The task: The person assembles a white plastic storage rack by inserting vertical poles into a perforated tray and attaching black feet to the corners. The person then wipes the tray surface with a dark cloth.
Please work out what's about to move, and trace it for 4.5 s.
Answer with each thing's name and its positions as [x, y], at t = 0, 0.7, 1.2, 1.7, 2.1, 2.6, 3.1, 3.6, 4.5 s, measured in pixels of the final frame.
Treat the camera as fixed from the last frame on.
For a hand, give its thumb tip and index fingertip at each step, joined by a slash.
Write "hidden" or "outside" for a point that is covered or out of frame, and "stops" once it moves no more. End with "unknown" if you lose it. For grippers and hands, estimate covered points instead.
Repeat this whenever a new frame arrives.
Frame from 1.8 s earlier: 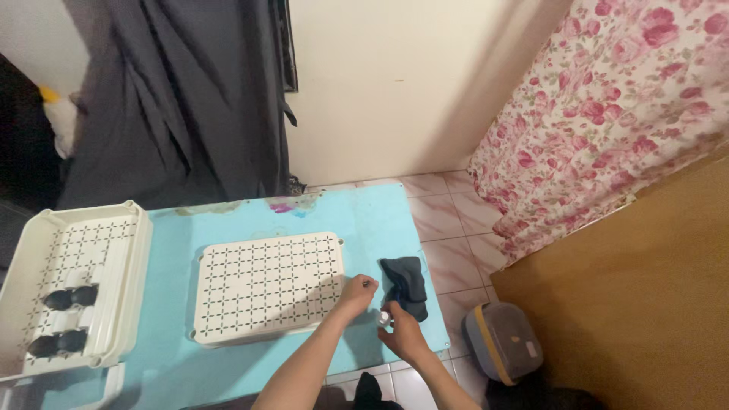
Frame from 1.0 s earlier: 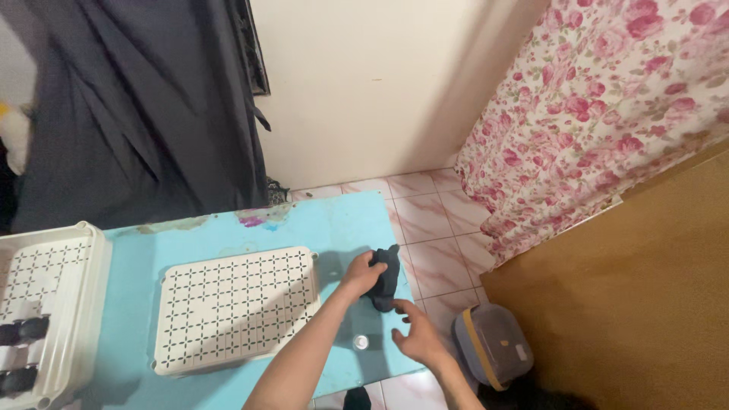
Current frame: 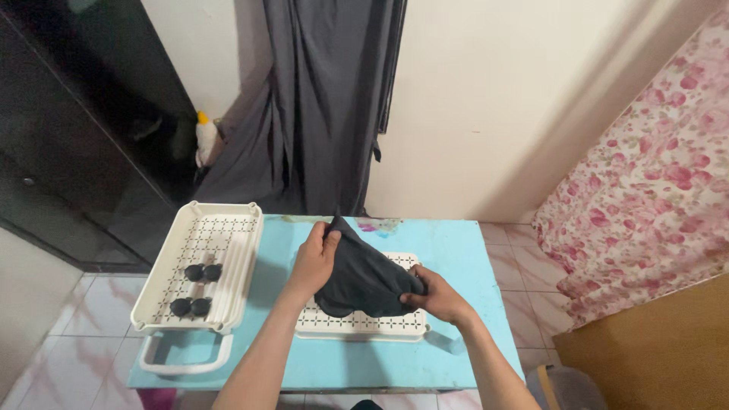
dark cloth: [360, 279] [347, 296] [378, 299] [384, 308] [384, 290] [404, 309] [383, 323] [382, 315] [378, 319]
left hand: [337, 232]/[334, 233] [322, 278]/[324, 265] [381, 300]/[378, 266] [376, 277]/[379, 269] [361, 271]/[349, 279] [375, 317]/[380, 306] [340, 299]/[348, 294] [332, 280]/[340, 279] [331, 318]/[335, 288]
right hand: [401, 298]/[406, 285] [398, 270]/[397, 265] [383, 278]/[379, 266] [449, 310]/[447, 296] [451, 280]/[452, 277] [442, 262]/[441, 259] [431, 312]/[424, 309] [438, 303]/[433, 304] [430, 326]/[431, 299]

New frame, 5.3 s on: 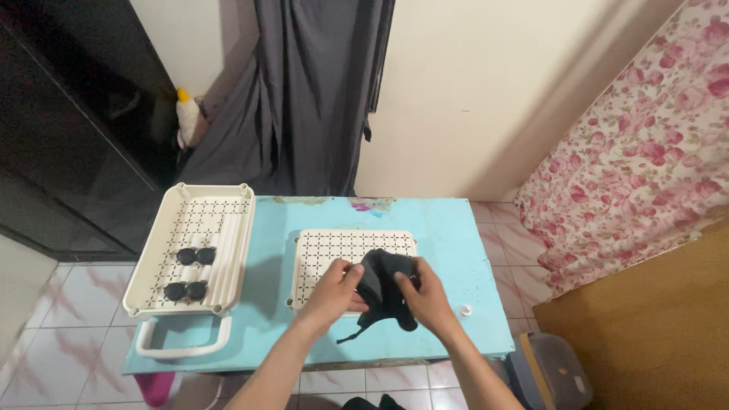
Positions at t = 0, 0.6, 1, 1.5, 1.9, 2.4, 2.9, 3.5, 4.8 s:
dark cloth: [385, 288] [387, 308] [377, 300] [400, 310] [389, 310] [383, 306] [383, 307] [392, 307] [434, 319]
small spray bottle with white top: [464, 311] [464, 311] [464, 311] [464, 311] [462, 300] [392, 329] [389, 337] [401, 334] [482, 298]
left hand: [358, 266]/[358, 271] [370, 281]/[372, 271] [360, 255]/[370, 270] [389, 292]/[393, 291] [373, 282]/[383, 286] [363, 278]/[385, 283] [355, 273]/[383, 276] [369, 274]/[393, 278] [423, 282]/[422, 292]
right hand: [396, 278]/[401, 269] [401, 282]/[393, 269] [390, 304]/[393, 293] [450, 311]/[486, 307] [455, 306]/[457, 295] [391, 306]/[383, 332] [393, 313]/[381, 338] [402, 313]/[391, 337] [469, 297]/[479, 288]

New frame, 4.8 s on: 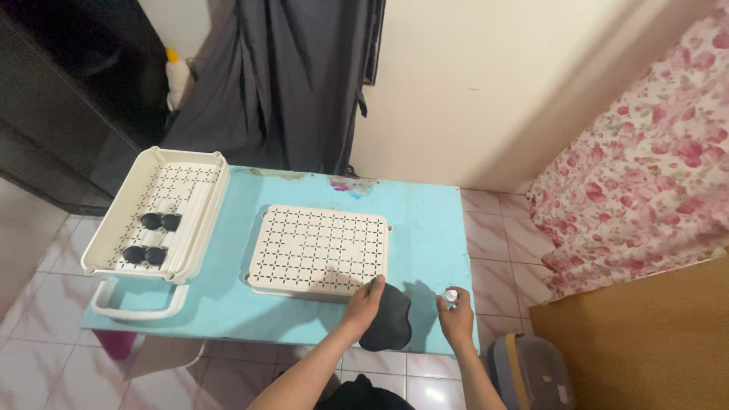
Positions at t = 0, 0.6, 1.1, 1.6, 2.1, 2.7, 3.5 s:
dark cloth: [388, 318] [385, 314] [394, 303] [384, 300] [382, 305] [339, 283] [353, 259]
white perforated plastic tray: [320, 251] [320, 251] [327, 253] [325, 260] [317, 253] [337, 270] [342, 278]
left hand: [380, 278]/[383, 287] [368, 274]/[379, 282] [268, 249]/[255, 252] [258, 244]/[260, 260] [227, 242]/[252, 252] [236, 246]/[269, 258] [243, 254]/[275, 266]
right hand: [438, 297]/[451, 288] [404, 309]/[418, 287] [399, 289]/[393, 287] [386, 287]/[384, 286] [386, 293]/[386, 286] [317, 285]/[337, 245] [348, 271]/[349, 231]

